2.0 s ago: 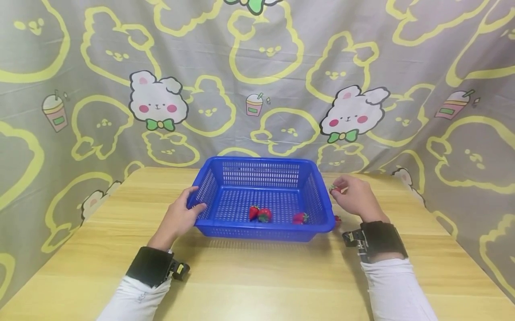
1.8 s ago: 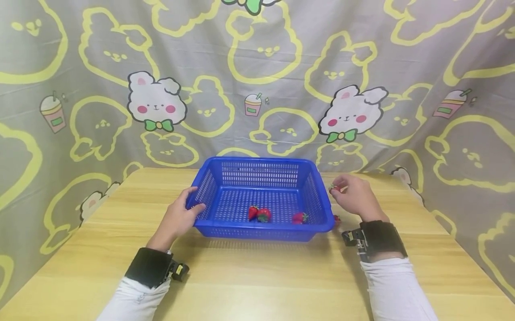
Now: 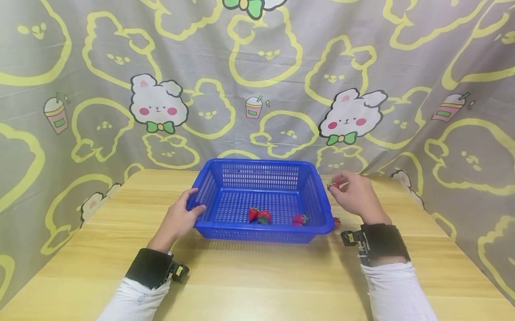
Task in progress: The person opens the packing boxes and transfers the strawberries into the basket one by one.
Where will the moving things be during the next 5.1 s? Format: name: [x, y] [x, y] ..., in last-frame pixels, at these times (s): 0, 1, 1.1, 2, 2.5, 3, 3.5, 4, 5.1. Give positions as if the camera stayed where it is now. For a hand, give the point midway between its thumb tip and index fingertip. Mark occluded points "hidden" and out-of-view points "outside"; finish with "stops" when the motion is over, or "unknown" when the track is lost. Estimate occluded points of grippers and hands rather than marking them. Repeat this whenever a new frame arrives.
red strawberry: [334, 185] [326, 184] [325, 185] [318, 187] [310, 190] [299, 198] [298, 197] [274, 210] [274, 210]
right hand: [335, 186] [328, 185] [328, 185] [320, 188] [312, 192] [298, 201] [298, 201] [299, 198] [333, 203]

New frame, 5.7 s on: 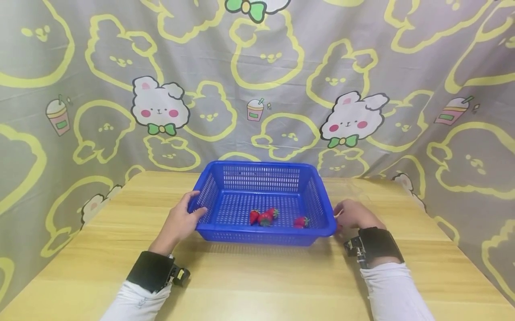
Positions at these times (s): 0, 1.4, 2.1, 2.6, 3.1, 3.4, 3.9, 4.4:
red strawberry: [339, 226] [338, 224] [338, 218] [338, 215] [338, 213] [338, 213] stops
right hand: [339, 224] [339, 225] [337, 217] [337, 214] [337, 212] [337, 210] stops

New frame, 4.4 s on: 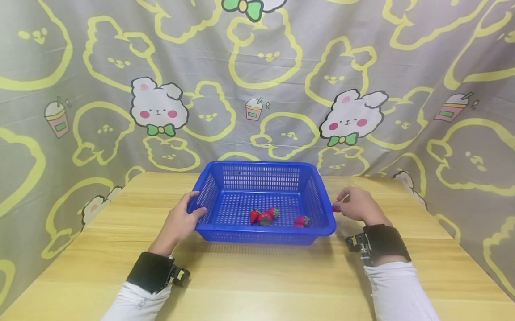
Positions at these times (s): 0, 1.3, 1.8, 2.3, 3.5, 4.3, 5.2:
red strawberry: [337, 208] [337, 204] [337, 203] [337, 202] [338, 199] [338, 196] [333, 194]
right hand: [337, 205] [339, 201] [339, 200] [340, 198] [342, 197] [343, 193] [337, 190]

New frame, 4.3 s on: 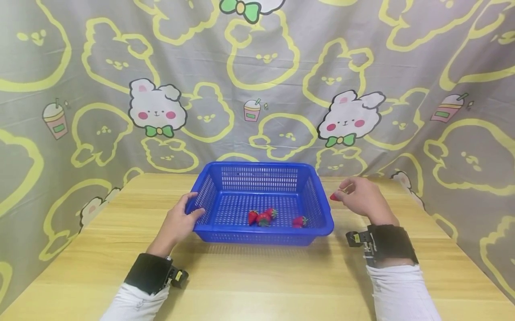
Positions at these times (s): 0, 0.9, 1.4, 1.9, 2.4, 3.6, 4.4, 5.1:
red strawberry: [336, 196] [331, 194] [328, 193] [324, 193] [322, 194] [315, 194] [308, 196] [299, 202]
right hand: [341, 193] [335, 191] [332, 191] [329, 191] [325, 191] [316, 193] [308, 197] [298, 202]

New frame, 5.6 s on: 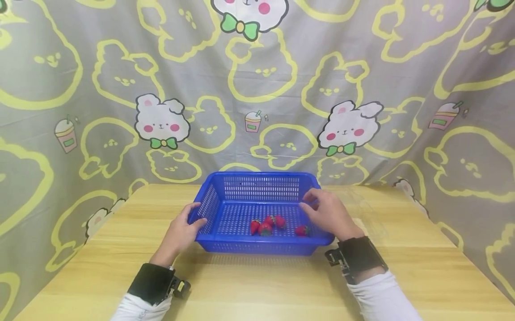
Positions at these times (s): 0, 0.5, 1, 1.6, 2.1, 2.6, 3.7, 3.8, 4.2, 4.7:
right hand: [304, 205] [334, 199] [330, 221] [325, 229] [324, 227] [326, 221] [330, 217] stops

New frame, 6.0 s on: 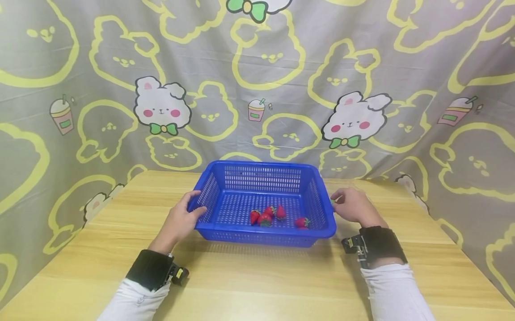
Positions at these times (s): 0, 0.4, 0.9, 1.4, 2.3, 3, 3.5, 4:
red strawberry: [337, 202] [338, 200] [337, 198] [336, 197] [335, 193] [330, 191] [321, 192] [310, 194]
right hand: [333, 204] [334, 202] [335, 200] [336, 197] [335, 194] [330, 193] [321, 194] [310, 196]

